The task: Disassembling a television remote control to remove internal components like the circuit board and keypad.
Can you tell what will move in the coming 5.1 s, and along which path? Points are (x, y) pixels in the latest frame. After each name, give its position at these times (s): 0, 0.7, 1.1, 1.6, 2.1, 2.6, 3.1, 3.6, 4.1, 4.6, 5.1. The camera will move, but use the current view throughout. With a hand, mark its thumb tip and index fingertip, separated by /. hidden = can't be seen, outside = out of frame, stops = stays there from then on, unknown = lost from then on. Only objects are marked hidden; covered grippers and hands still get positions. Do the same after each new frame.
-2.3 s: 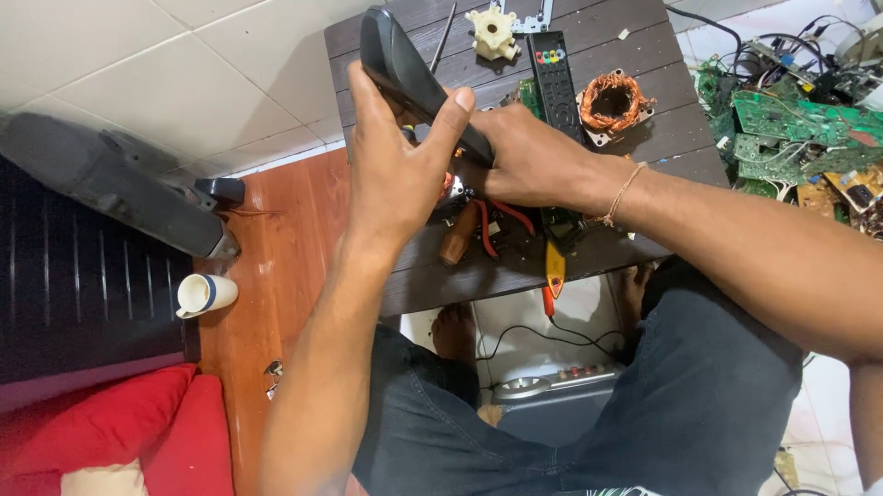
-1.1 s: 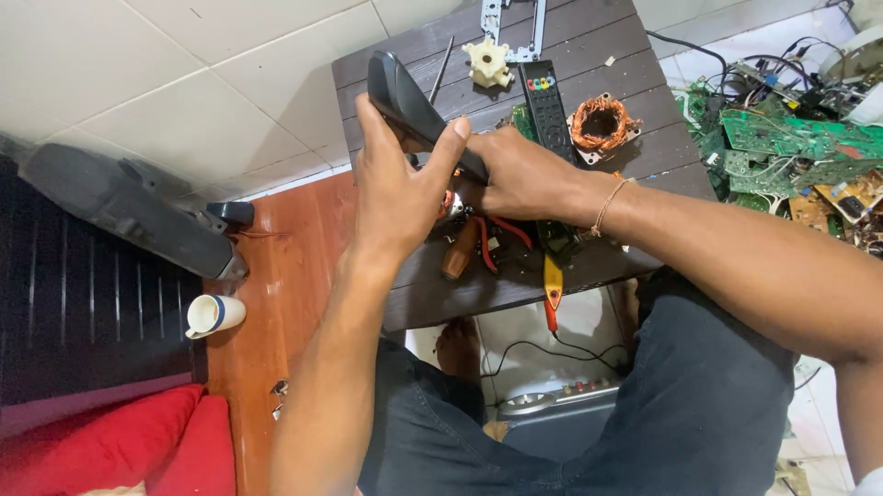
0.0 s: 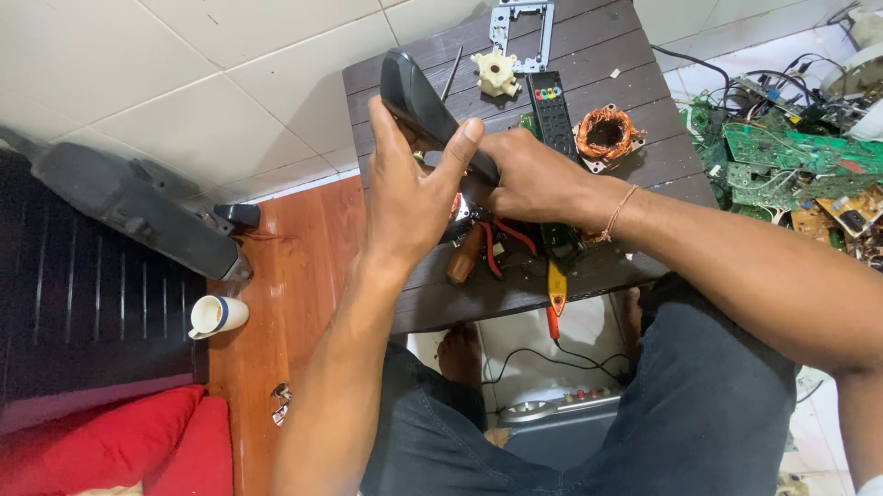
black curved TV remote control: (437, 120) (435, 109) (421, 97) (422, 108) (422, 114) (419, 118) (422, 117) (426, 114) (425, 114) (432, 110) (474, 91)
left hand: (473, 124)/(425, 110) (461, 125)/(432, 93) (438, 99)/(407, 81) (440, 124)/(417, 93) (435, 136)/(415, 98) (455, 144)/(416, 98) (459, 152)/(411, 90) (446, 143)/(402, 75) (431, 125)/(386, 72) (436, 128)/(399, 74) (440, 129)/(452, 78)
right hand: (470, 184)/(471, 185) (445, 170)/(443, 150) (447, 149)/(464, 171) (454, 126)/(442, 143) (450, 140)/(437, 146) (451, 147)/(433, 136) (457, 151)/(432, 140) (458, 147)/(436, 140) (466, 125)/(456, 177) (440, 139)/(421, 126) (475, 110)/(455, 135)

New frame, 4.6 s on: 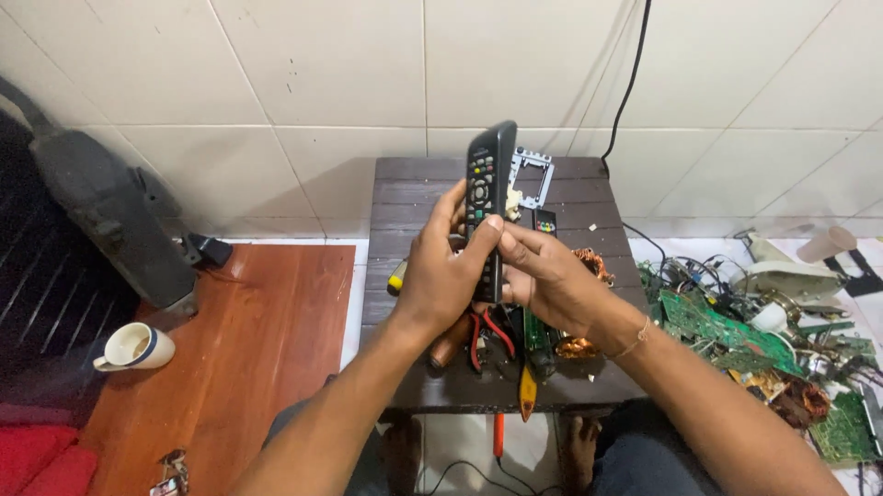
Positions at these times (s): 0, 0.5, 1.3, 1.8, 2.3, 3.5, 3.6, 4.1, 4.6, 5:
black curved TV remote control: (490, 211) (531, 207) (611, 283) (611, 261) (585, 259) (568, 227) (576, 224) (574, 237) (575, 238) (587, 235)
left hand: (502, 224)/(470, 178) (516, 225)/(516, 194) (602, 344)/(605, 266) (590, 327)/(601, 256) (579, 321)/(576, 248) (566, 288)/(565, 224) (566, 285)/(573, 229) (569, 289)/(570, 248) (567, 294)/(567, 254) (564, 296)/(576, 262)
right hand: (495, 233)/(466, 220) (526, 221)/(497, 234) (602, 313)/(575, 293) (608, 279)/(576, 276) (576, 283)/(554, 277) (575, 226)/(556, 249) (575, 223)/(558, 247) (565, 231)/(549, 254) (566, 238)/(553, 252) (567, 239)/(557, 244)

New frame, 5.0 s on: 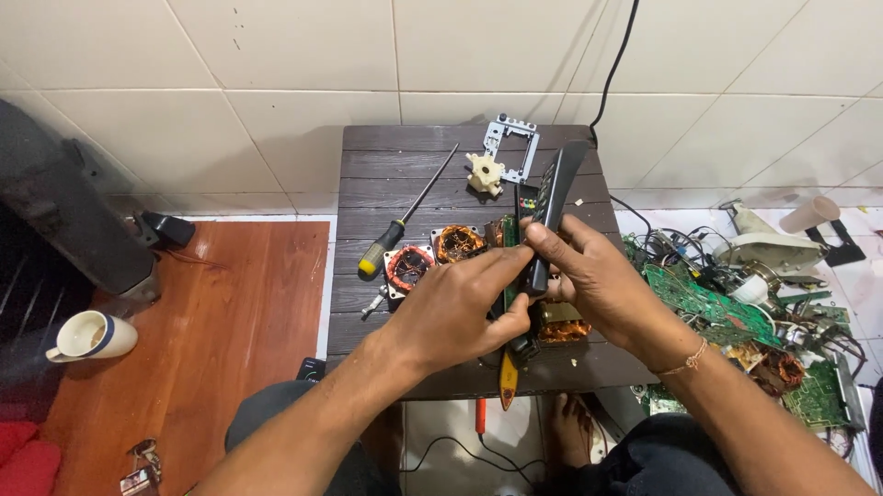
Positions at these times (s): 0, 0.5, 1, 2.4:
black curved TV remote control: (549, 219) (563, 220) (583, 223) (550, 253)
left hand: (520, 293)/(535, 251) (525, 294)/(548, 254) (537, 290)/(560, 259) (530, 288)/(537, 208)
right hand: (527, 224)/(519, 227) (530, 234)/(522, 234) (554, 237)/(537, 233) (524, 304)/(523, 244)

